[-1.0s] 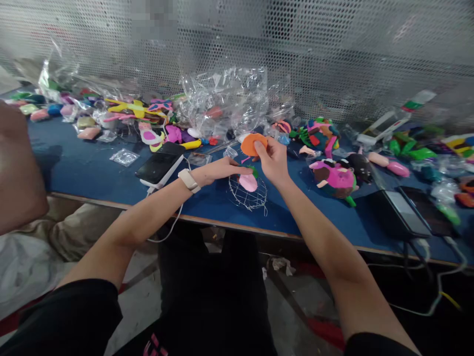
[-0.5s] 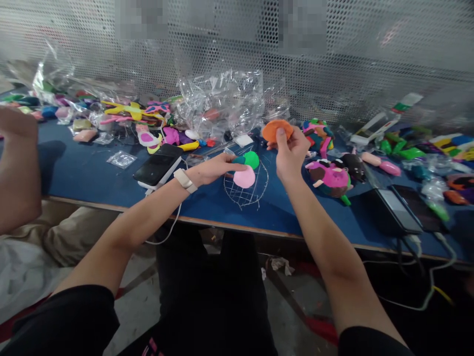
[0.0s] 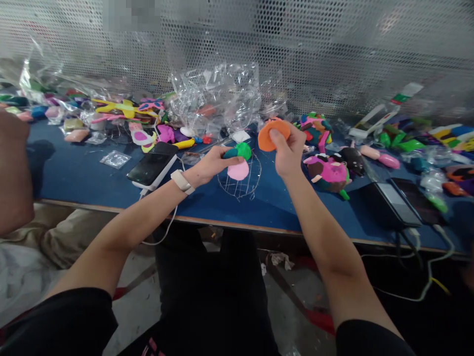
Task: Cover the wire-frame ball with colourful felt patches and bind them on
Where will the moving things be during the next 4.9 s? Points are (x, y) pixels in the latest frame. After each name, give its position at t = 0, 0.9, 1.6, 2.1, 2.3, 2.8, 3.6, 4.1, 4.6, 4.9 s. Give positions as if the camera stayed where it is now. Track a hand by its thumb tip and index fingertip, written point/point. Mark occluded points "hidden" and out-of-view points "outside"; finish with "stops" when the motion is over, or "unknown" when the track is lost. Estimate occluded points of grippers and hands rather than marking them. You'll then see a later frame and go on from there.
wire-frame ball with coloured patches: (239, 170) (239, 162) (235, 160) (234, 159) (233, 159) (233, 159) (235, 160) (233, 162) (234, 162) (228, 150)
orange felt patch: (273, 134) (254, 157) (249, 156) (247, 158) (246, 158) (245, 157) (247, 161) (246, 159) (246, 162) (239, 141)
left hand: (247, 159)/(238, 164) (247, 158)/(237, 156) (245, 149)/(229, 156) (247, 149)/(227, 159) (248, 151)/(225, 160) (249, 149)/(217, 158) (248, 156)/(218, 160) (247, 152)/(217, 158) (248, 153)/(216, 157) (235, 133)/(216, 149)
right hand: (271, 130)/(263, 129) (243, 157)/(253, 156) (250, 145)/(251, 145) (243, 146)/(245, 144) (240, 147)/(247, 141) (245, 144)/(246, 143) (245, 143)/(243, 152) (243, 144)/(242, 150) (239, 150)/(239, 153) (244, 145)/(250, 137)

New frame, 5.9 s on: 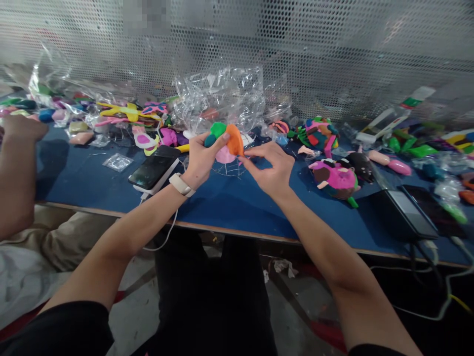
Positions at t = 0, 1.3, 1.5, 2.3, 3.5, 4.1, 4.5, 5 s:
wire-frame ball with coloured patches: (226, 151) (231, 154) (231, 153) (233, 155) (235, 158) stops
orange felt patch: (235, 141) (239, 143) (238, 142) (241, 146) (245, 148) stops
left hand: (232, 133)/(213, 150) (234, 134)/(218, 150) (233, 134)/(220, 150) (235, 137)/(221, 152) (245, 148)/(221, 157) (246, 157)/(234, 154) (247, 154)/(230, 156) (247, 157)/(226, 157)
right hand: (239, 156)/(243, 158) (248, 152)/(251, 150) (246, 150)/(252, 148) (247, 148)/(248, 143) (235, 160)/(243, 156) (238, 162)/(245, 152) (236, 163)/(247, 154) (240, 165)/(245, 150)

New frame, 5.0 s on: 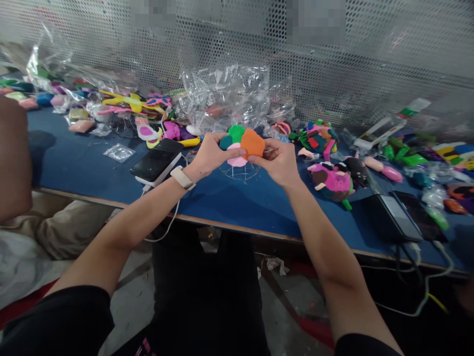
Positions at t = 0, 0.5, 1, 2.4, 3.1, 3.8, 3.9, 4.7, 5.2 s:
wire-frame ball with coloured patches: (240, 154) (240, 153) (242, 152) (242, 159) (244, 157) (239, 157) (240, 157) (234, 180) (234, 182)
orange felt patch: (253, 144) (252, 144) (251, 144) (253, 156) (255, 151) (252, 150) (252, 151) (246, 186) (246, 187)
left hand: (251, 155)/(230, 153) (250, 157)/(236, 151) (248, 156)/(237, 152) (249, 164)/(230, 163) (250, 159)/(237, 158) (250, 152)/(224, 157) (250, 154)/(225, 158) (233, 213)/(245, 188) (233, 215)/(245, 188)
right hand: (244, 162)/(249, 148) (248, 157)/(249, 149) (260, 144)/(256, 151) (257, 149)/(254, 148) (258, 147)/(259, 137) (257, 143)/(255, 151) (256, 142)/(255, 150) (239, 273)/(236, 274) (235, 282)/(229, 279)

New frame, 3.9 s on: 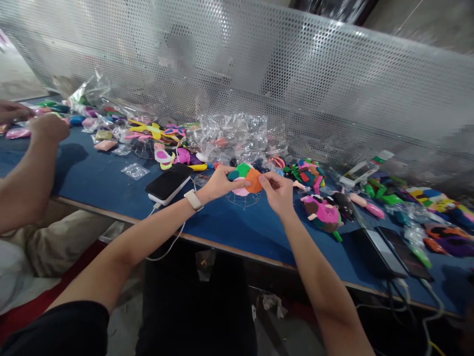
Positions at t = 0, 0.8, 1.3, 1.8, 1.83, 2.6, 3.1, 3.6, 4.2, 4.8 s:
wire-frame ball with coloured patches: (243, 185) (236, 205) (235, 207) (235, 207) (235, 207) (235, 207) (235, 206) (234, 207) (234, 207) (248, 204)
orange felt patch: (253, 181) (246, 211) (246, 212) (246, 212) (246, 212) (246, 212) (246, 211) (245, 210) (244, 210) (258, 202)
left hand: (253, 184)/(230, 185) (233, 237)/(245, 213) (234, 238)/(245, 213) (234, 239)/(246, 212) (234, 240)/(246, 213) (227, 241)/(237, 217) (227, 245)/(237, 218) (222, 249)/(229, 221) (216, 250)/(221, 226) (212, 212)/(213, 210)
right hand: (258, 175)/(256, 181) (234, 305)/(231, 306) (231, 313)/(225, 309) (253, 211)/(246, 208) (253, 212)/(245, 208) (253, 214)/(242, 206) (254, 210)/(248, 208) (248, 208)/(248, 213) (246, 209)/(242, 208) (267, 205)/(265, 205)

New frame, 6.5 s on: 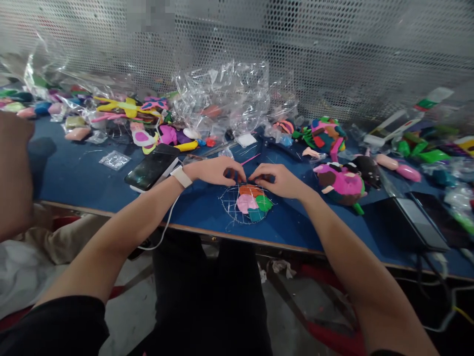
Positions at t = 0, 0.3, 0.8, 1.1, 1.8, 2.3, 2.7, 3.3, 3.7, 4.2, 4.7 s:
wire-frame ball with coloured patches: (247, 204) (248, 203) (248, 203) (248, 204) (251, 201) (245, 168) (252, 159) (259, 158) (260, 159) (253, 175) (245, 187)
orange felt patch: (250, 191) (251, 191) (251, 190) (248, 191) (253, 187) (251, 153) (260, 151) (267, 168) (265, 164) (259, 180) (251, 195)
left hand: (235, 183)/(245, 184) (240, 186)/(242, 187) (240, 187)/(241, 189) (240, 186)/(242, 186) (251, 189)/(242, 185) (241, 166)/(248, 152) (249, 156)/(255, 151) (242, 160)/(259, 159) (239, 159)/(252, 156) (240, 175)/(255, 166) (217, 192)/(239, 180)
right hand: (254, 181)/(248, 182) (256, 183)/(250, 184) (260, 191)/(255, 189) (251, 192)/(252, 186) (255, 191)/(256, 183) (255, 159)/(253, 149) (265, 154)/(258, 144) (270, 165)/(269, 143) (269, 173)/(270, 148) (265, 183)/(270, 170) (261, 195)/(264, 182)

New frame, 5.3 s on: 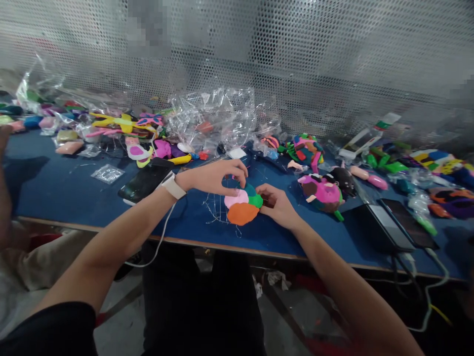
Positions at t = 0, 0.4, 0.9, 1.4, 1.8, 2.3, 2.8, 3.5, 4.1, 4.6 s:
wire-frame ball with coloured patches: (234, 205) (234, 203) (238, 203) (237, 204) (239, 205) (238, 206) (238, 207) (258, 210) stops
orange felt patch: (242, 214) (242, 214) (248, 212) (247, 212) (249, 214) (249, 215) (250, 214) (268, 217) stops
left hand: (239, 194)/(243, 190) (243, 174)/(244, 178) (241, 183)/(242, 182) (241, 182)/(242, 180) (241, 189)/(243, 181) (242, 187)/(243, 182) (244, 183)/(244, 181) (237, 180)/(237, 185) (225, 178)/(227, 182) (212, 170)/(214, 163)
right hand: (250, 210)/(254, 197) (251, 210)/(254, 198) (260, 204)/(252, 191) (240, 178)/(241, 182) (243, 181)/(243, 183) (239, 183)/(243, 187) (239, 181)/(247, 182) (250, 161)/(254, 166) (260, 160)/(261, 161) (253, 163)/(255, 165)

